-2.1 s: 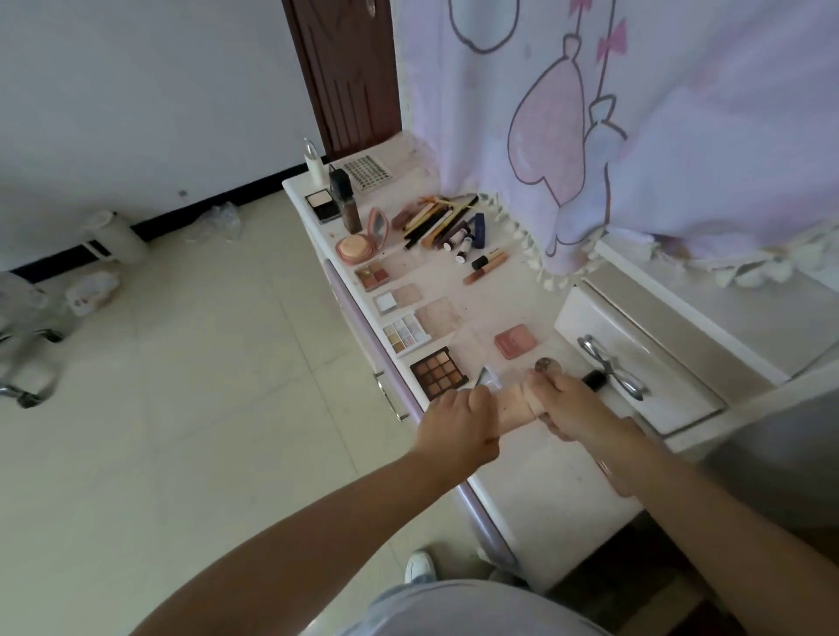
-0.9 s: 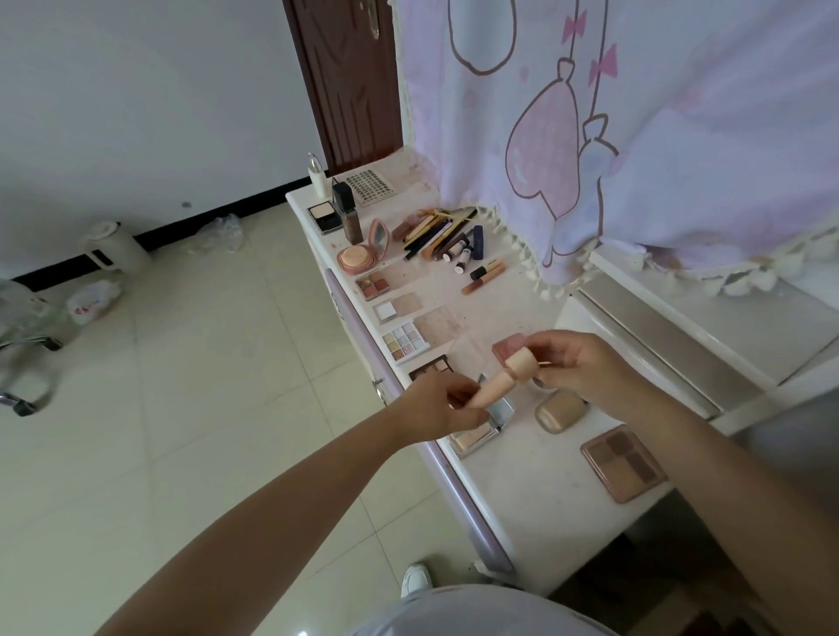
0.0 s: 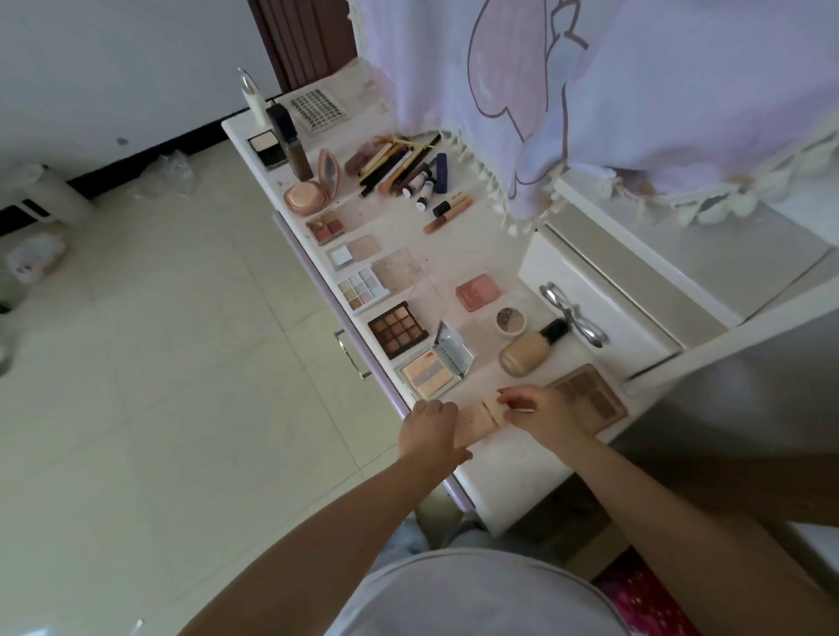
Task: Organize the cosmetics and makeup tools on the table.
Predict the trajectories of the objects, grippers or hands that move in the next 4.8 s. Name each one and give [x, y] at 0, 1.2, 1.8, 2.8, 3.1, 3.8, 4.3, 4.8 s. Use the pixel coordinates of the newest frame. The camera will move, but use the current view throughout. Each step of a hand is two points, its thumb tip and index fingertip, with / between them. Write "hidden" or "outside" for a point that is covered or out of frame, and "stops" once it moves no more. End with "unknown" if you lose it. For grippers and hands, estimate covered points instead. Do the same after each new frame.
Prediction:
four-pan contour palette with pink lid: [590, 399] [547, 403] [518, 449] [537, 439] stops
beige foundation bottle with black cap: [531, 349] [531, 349] [531, 349] [531, 349] [522, 354] [583, 283] [640, 110] [584, 30]
left hand: [471, 444]/[453, 405] [509, 408]/[523, 376] [464, 467]/[469, 438] [437, 420]/[440, 409] [440, 387]/[443, 368] [562, 326]/[555, 263] [558, 156]/[579, 125] [566, 115]/[545, 56]
right hand: [508, 416]/[493, 400] [524, 429]/[527, 388] [547, 413]/[532, 420] [555, 366]/[543, 341] [547, 342]/[534, 328] [624, 243]/[617, 273] [701, 62]/[656, 125] [644, 11]/[642, 24]

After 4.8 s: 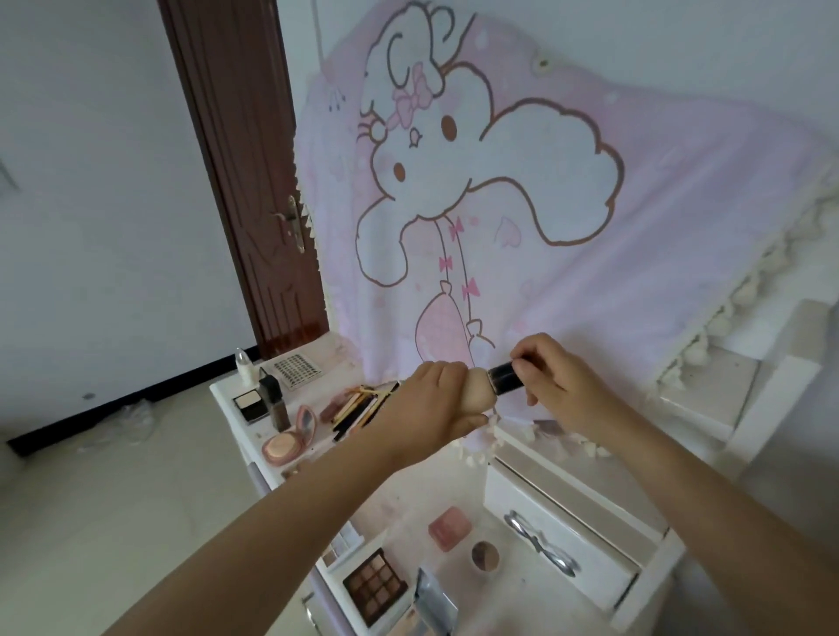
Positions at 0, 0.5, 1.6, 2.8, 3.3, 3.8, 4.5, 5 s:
beige foundation bottle with black cap: [482, 387] [469, 376] [495, 461] [564, 606] stops
small round concealer pot: [485, 556] [485, 556] [485, 556] [485, 556] [493, 547] [500, 537] [454, 506] [440, 508]
left hand: [486, 408]/[466, 373] [470, 404]/[444, 386] [508, 496]/[497, 437] outside/[562, 601] [522, 588]/[535, 557] [494, 561]/[503, 548] [448, 516]/[479, 485] [439, 469]/[453, 485]
right hand: [511, 362]/[512, 372] [503, 370]/[490, 351] [517, 469]/[510, 437] [641, 608]/[652, 591] [635, 598]/[645, 594] [606, 614]/[610, 621] [474, 497]/[455, 492] [473, 500]/[432, 493]

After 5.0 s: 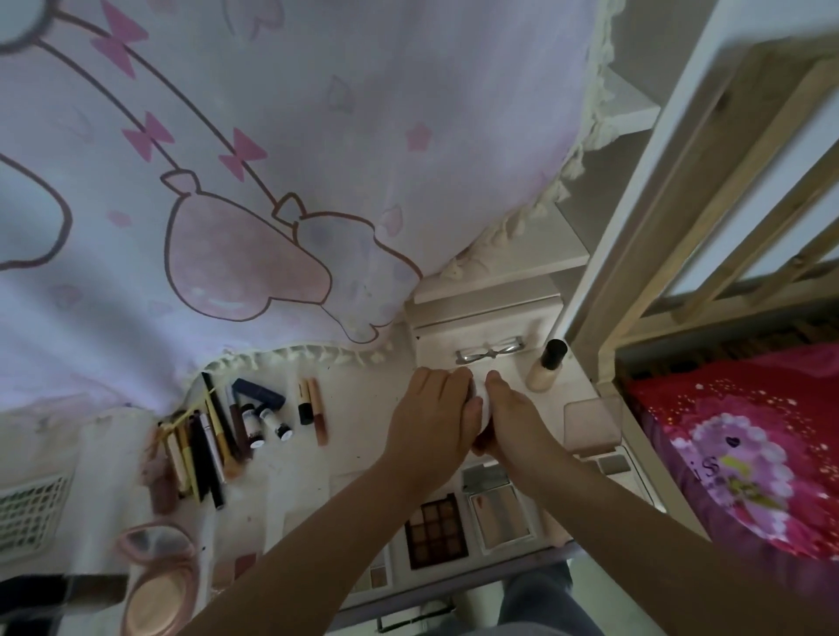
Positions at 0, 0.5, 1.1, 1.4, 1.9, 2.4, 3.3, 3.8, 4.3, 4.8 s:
small round concealer pot: [477, 407] [448, 394] [460, 394] [478, 394] [487, 390] stops
clear round lid with lettering: hidden [460, 392] [520, 400] [513, 410] [505, 424] stops
pink blush compact: [417, 413] [417, 413] [417, 413] [417, 413] [417, 413] [430, 413] [430, 398] [428, 425] stops
left hand: [468, 375]/[467, 376] [421, 353]/[448, 390] [447, 369]/[461, 389] [471, 380]/[482, 388] [463, 389]/[464, 408] [436, 433]/[421, 403] [410, 434]/[407, 378] [421, 446]/[422, 431] [425, 438]/[407, 422] [277, 477]/[272, 463]
right hand: [486, 368]/[454, 406] [450, 395]/[444, 357] [510, 414]/[516, 397] [500, 413]/[498, 388] [502, 423]/[508, 404] [490, 408]/[485, 399] [444, 353]/[432, 372] [428, 372]/[433, 401] [441, 375]/[449, 390] [304, 432]/[323, 421]

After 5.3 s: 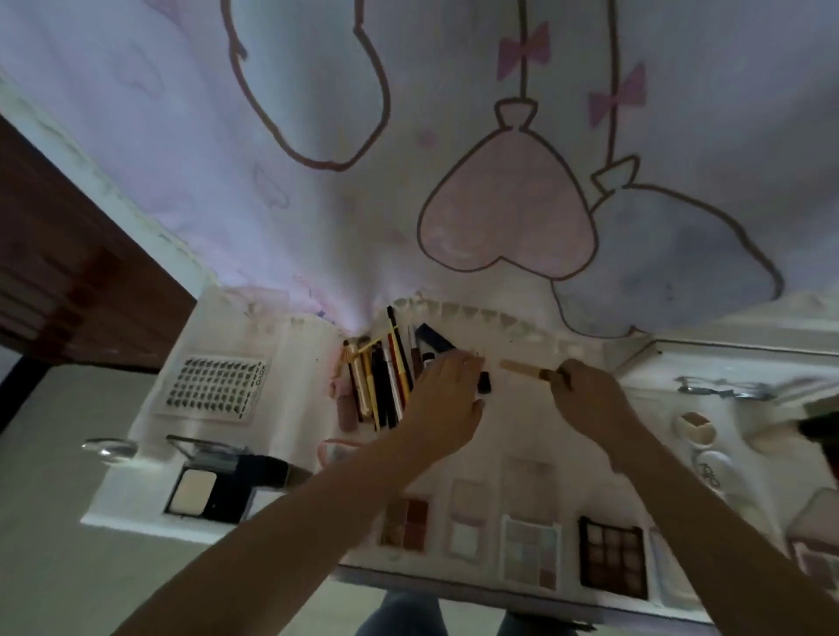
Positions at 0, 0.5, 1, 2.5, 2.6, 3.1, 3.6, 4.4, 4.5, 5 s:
slim peach lip gloss tube: [535, 372] [595, 388] [538, 357] [535, 370] [527, 389] [598, 398] stops
small beige concealer vial with black cap: [481, 370] [481, 370] [481, 370] [481, 370] [481, 370] [487, 381] [488, 359] [536, 311] [546, 317] [562, 342]
left hand: [480, 386]/[479, 348] [581, 379]/[548, 403] [538, 346]/[508, 359] [525, 383]/[503, 404] [529, 392]/[513, 422] [493, 354]/[486, 369] [460, 364]/[461, 325] [522, 301]/[533, 302] [537, 307]/[546, 314] [548, 345]/[530, 357]
right hand: [555, 371]/[559, 386] [640, 342]/[626, 342] [563, 365]/[555, 330] [588, 364]/[587, 358] [590, 399]/[583, 396] [552, 411]/[556, 408] [504, 357]/[508, 353] [576, 276]/[572, 315] [600, 285]/[583, 322] [582, 332]/[585, 322]

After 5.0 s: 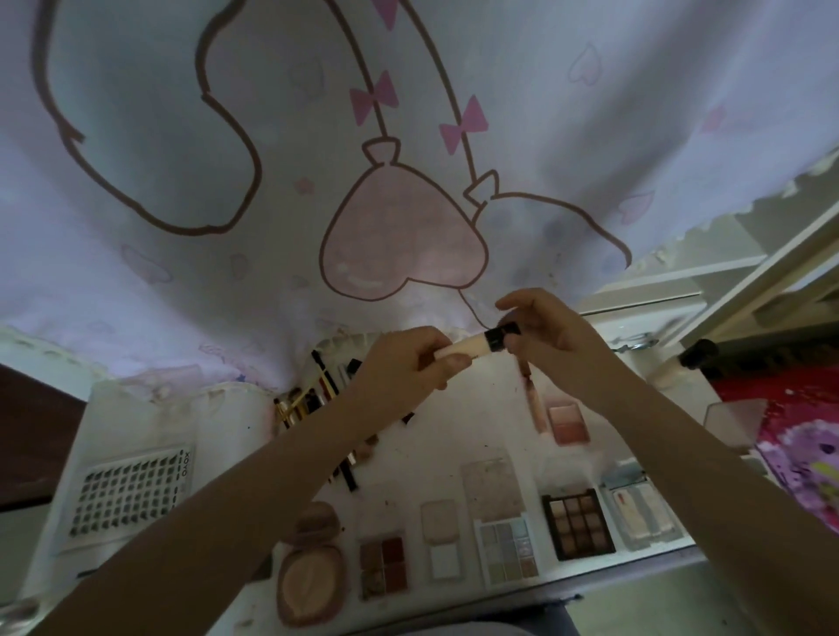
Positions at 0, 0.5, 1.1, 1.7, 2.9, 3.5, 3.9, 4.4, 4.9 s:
small beige concealer vial with black cap: [480, 344] [462, 349] [437, 358] [432, 368] [435, 388] [405, 349] stops
small white tube with black ends: [395, 406] [395, 406] [395, 406] [395, 406] [395, 406] [395, 406] [393, 406] [398, 392] [413, 402]
left hand: [467, 350]/[455, 366] [453, 352]/[434, 359] [423, 363]/[407, 369] [421, 374]/[410, 381] [395, 413]/[393, 403] [319, 418]/[315, 412] [327, 426]/[325, 411] [387, 387]/[391, 385] [406, 400]/[408, 405]
right hand: [493, 331]/[492, 323] [472, 322]/[476, 352] [454, 346]/[443, 327] [457, 359]/[444, 353] [429, 395]/[436, 352] [401, 362]/[401, 334] [391, 415]/[401, 402] [409, 403]/[412, 398] [417, 363]/[428, 408]

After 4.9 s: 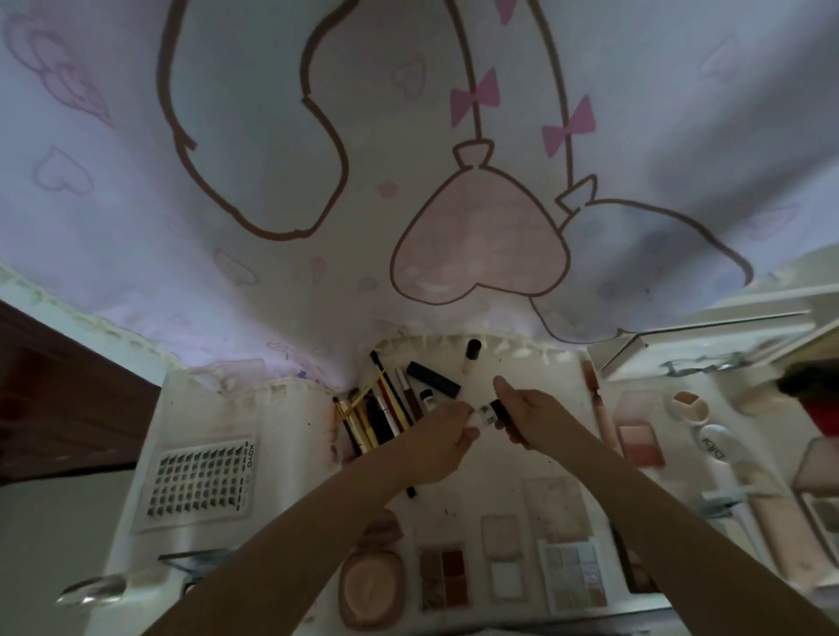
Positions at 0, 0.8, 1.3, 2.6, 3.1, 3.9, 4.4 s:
small white tube with black ends: [484, 416] [492, 398] [488, 400] [492, 398] [475, 375] stops
dark navy rectangular lipstick: [434, 380] [434, 380] [434, 380] [434, 380] [434, 380] [435, 372] [468, 386]
left hand: [477, 414]/[476, 417] [492, 399]/[480, 386] [478, 412]/[470, 412] [441, 414]/[440, 405] [417, 382]/[416, 370] [413, 382]/[427, 357] [448, 391]/[449, 381]
right hand: [490, 375]/[501, 424] [497, 386]/[512, 413] [499, 414]/[486, 372] [490, 396]/[488, 381] [481, 377]/[484, 378] [473, 385]/[497, 363] [495, 390]/[487, 371]

